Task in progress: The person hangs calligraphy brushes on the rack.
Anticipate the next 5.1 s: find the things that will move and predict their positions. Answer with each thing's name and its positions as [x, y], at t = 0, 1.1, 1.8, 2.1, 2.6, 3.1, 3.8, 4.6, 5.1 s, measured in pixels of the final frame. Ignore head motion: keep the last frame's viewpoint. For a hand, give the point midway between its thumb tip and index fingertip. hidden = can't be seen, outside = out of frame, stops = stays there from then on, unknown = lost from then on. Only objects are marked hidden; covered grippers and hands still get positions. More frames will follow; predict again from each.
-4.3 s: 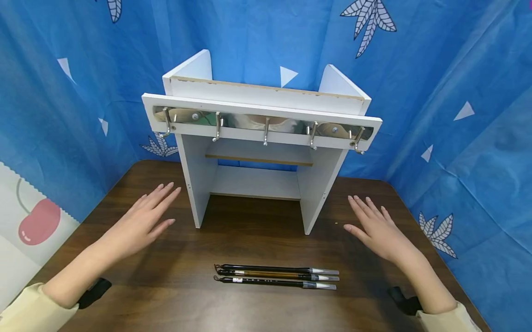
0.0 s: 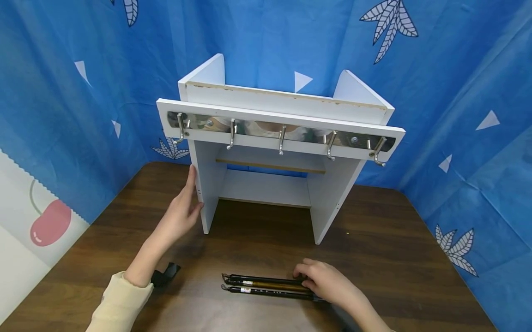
black calligraphy brush: [284, 281] [284, 281] [284, 281] [284, 279] [284, 279] [283, 274] [274, 262] [265, 257] [263, 252]
right hand: [300, 286] [298, 287] [298, 286] [298, 286] [297, 285] [296, 282] [287, 270] [276, 264] [275, 262]

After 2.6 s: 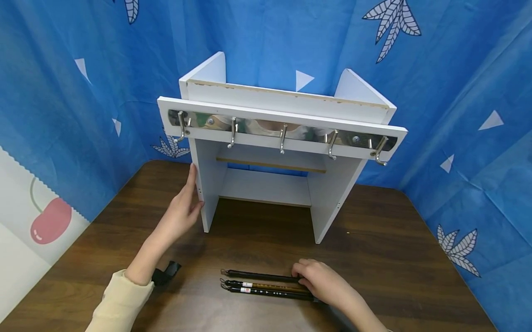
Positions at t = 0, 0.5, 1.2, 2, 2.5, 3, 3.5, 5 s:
black calligraphy brush: [284, 279] [283, 274] [274, 262] [265, 256] [263, 252] [259, 248] [256, 241] [258, 218]
right hand: [297, 285] [296, 282] [287, 270] [276, 264] [275, 261] [270, 259] [269, 255] [272, 245]

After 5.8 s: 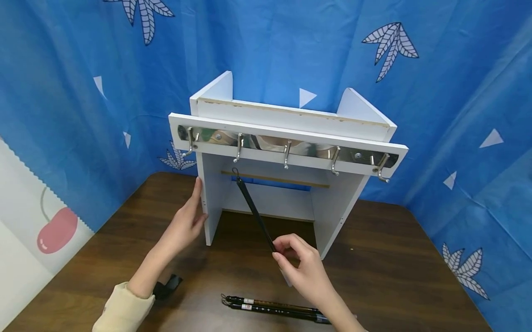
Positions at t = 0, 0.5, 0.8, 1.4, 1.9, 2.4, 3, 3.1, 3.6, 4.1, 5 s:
black calligraphy brush: [263, 228] [261, 225] [260, 225] [259, 224] [259, 224] [258, 224] [256, 225] stops
right hand: [272, 253] [269, 253] [268, 252] [265, 251] [267, 251] [264, 251] [263, 252] [263, 252] [261, 251] stops

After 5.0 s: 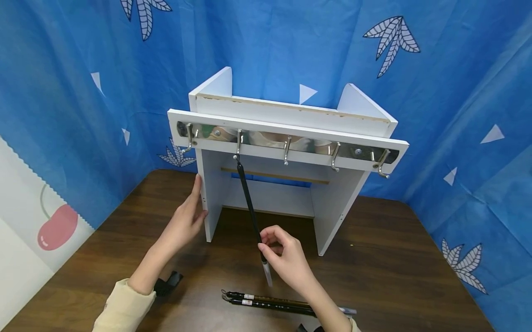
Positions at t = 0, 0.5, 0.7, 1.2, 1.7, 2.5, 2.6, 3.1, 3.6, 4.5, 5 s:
black calligraphy brush: [254, 219] [252, 219] [250, 218] [247, 215] [241, 215] [238, 214] [238, 214] [236, 211] [234, 206] stops
right hand: [259, 245] [256, 242] [255, 241] [250, 237] [242, 236] [237, 235] [237, 234] [234, 232] [236, 238] [279, 257] [288, 281]

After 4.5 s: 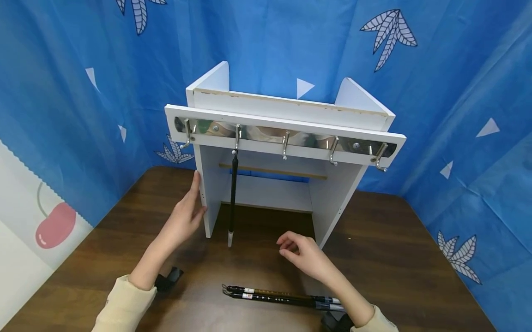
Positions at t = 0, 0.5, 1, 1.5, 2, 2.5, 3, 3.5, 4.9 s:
brown-handled calligraphy brush: [284, 294] [284, 294] [284, 294] [284, 294] [284, 293] [284, 291] [283, 291] [282, 290] [278, 284]
right hand: [278, 251] [287, 274] [291, 289] [290, 295] [291, 298] [290, 297] [289, 296] [288, 295] [284, 290]

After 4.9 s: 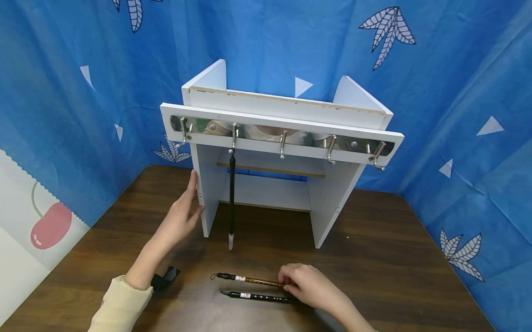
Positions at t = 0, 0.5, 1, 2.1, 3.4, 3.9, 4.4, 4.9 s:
brown-handled calligraphy brush: [277, 284] [277, 279] [279, 274] [278, 261] [283, 235] [284, 232] [286, 228] [290, 226]
right hand: [282, 290] [283, 285] [285, 281] [283, 269] [290, 249] [290, 245] [293, 243] [296, 240]

